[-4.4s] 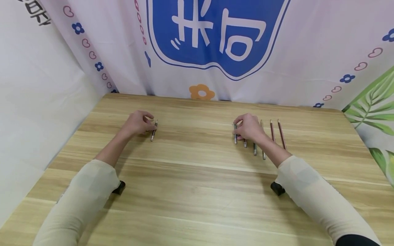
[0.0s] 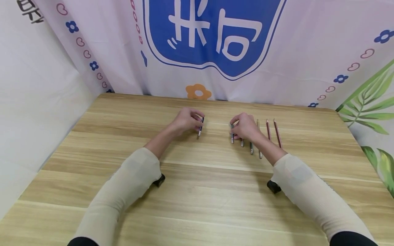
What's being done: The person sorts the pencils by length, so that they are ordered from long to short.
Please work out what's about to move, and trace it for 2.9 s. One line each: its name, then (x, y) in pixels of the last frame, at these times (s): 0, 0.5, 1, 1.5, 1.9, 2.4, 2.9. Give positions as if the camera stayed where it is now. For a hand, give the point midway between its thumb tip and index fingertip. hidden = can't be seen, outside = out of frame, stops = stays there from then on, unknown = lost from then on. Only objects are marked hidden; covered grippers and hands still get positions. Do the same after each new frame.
short dark pencil: (201, 126) (210, 128) (216, 129) (220, 130) (223, 131) stops
left hand: (198, 122) (207, 124) (214, 125) (218, 125) (219, 126) stops

